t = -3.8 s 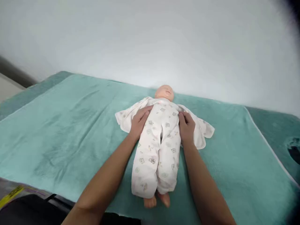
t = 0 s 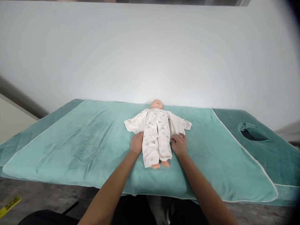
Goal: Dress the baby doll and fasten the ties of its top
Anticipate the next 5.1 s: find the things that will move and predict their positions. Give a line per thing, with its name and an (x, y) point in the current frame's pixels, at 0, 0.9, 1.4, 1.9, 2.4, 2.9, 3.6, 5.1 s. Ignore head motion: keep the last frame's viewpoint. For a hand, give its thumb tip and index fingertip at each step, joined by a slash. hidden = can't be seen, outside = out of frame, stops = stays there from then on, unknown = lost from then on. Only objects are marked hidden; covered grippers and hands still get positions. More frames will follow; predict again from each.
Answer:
white printed baby pants: (157, 137) (157, 137) (158, 138) (157, 137) (157, 141) (157, 141) (156, 142) (157, 144)
right hand: (175, 140)/(171, 141) (172, 158)/(169, 157) (174, 172)/(169, 172) (155, 167)/(151, 166) (157, 176)/(151, 173) (165, 169)/(162, 162) (173, 180)/(167, 180) (171, 141)/(167, 139)

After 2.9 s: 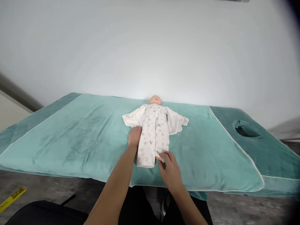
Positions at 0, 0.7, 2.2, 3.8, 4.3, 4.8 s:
white printed baby pants: (154, 135) (154, 136) (155, 138) (152, 137) (151, 144) (151, 144)
left hand: (141, 132)/(141, 131) (141, 132)/(141, 132) (144, 134)/(146, 129) (147, 133)/(151, 129) (145, 139)/(148, 137) (127, 122)/(124, 120)
right hand: (161, 161)/(158, 155) (168, 171)/(163, 172) (168, 136)/(164, 134) (160, 137)/(156, 139) (165, 142)/(162, 144) (178, 127)/(180, 128)

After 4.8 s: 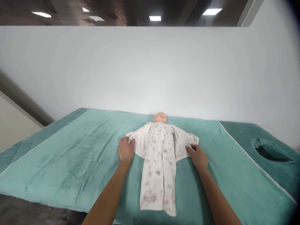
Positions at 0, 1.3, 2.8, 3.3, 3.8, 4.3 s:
left hand: (132, 139)/(129, 137) (147, 137)/(146, 139) (125, 139)/(124, 134) (135, 136)/(135, 133) (159, 122)/(158, 126) (157, 122)/(157, 124)
right hand: (188, 147)/(191, 147) (173, 130)/(173, 138) (176, 163)/(173, 164) (176, 146)/(174, 144) (160, 126)/(164, 130) (164, 121)/(165, 124)

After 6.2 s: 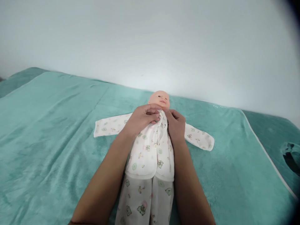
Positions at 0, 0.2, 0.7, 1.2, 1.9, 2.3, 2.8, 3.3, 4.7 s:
left hand: (162, 115)/(163, 110) (161, 114)/(161, 111) (161, 112)/(160, 108) (159, 115)/(160, 105) (158, 114)/(160, 108) (157, 110)/(160, 108) (151, 120)/(153, 120) (156, 132)/(154, 133) (155, 128)/(154, 130)
right hand: (167, 110)/(163, 113) (166, 111)/(162, 114) (160, 117)/(160, 112) (160, 116)/(160, 113) (162, 114)/(160, 114) (163, 113)/(162, 111) (154, 131)/(161, 132) (162, 134)/(164, 138) (163, 130)/(165, 133)

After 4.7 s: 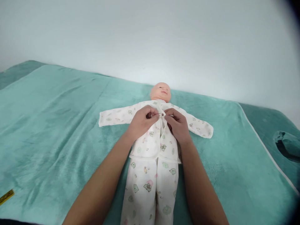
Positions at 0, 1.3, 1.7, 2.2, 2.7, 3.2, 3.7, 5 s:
left hand: (159, 115)/(157, 117) (159, 116)/(158, 118) (157, 117)/(158, 118) (157, 119)/(154, 119) (156, 138)/(158, 134) (156, 134)/(155, 136) (158, 132)/(156, 134) (155, 132)/(154, 129)
right hand: (166, 117)/(168, 120) (160, 119)/(163, 117) (160, 119)/(163, 116) (160, 120)/(165, 122) (163, 138)/(165, 138) (159, 133)/(166, 136) (159, 131)/(161, 137) (157, 137)/(158, 128)

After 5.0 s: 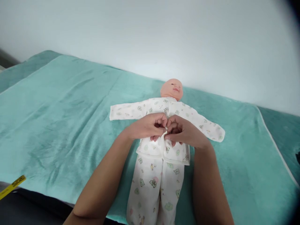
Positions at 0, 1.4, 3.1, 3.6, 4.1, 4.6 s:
left hand: (165, 132)/(164, 128) (135, 111)/(138, 106) (110, 129)/(112, 120) (117, 140)/(120, 132) (117, 141)/(121, 134) outside
right hand: (167, 137)/(167, 128) (195, 113)/(193, 111) (203, 164)/(200, 156) (187, 164)/(185, 166) outside/(173, 217) outside

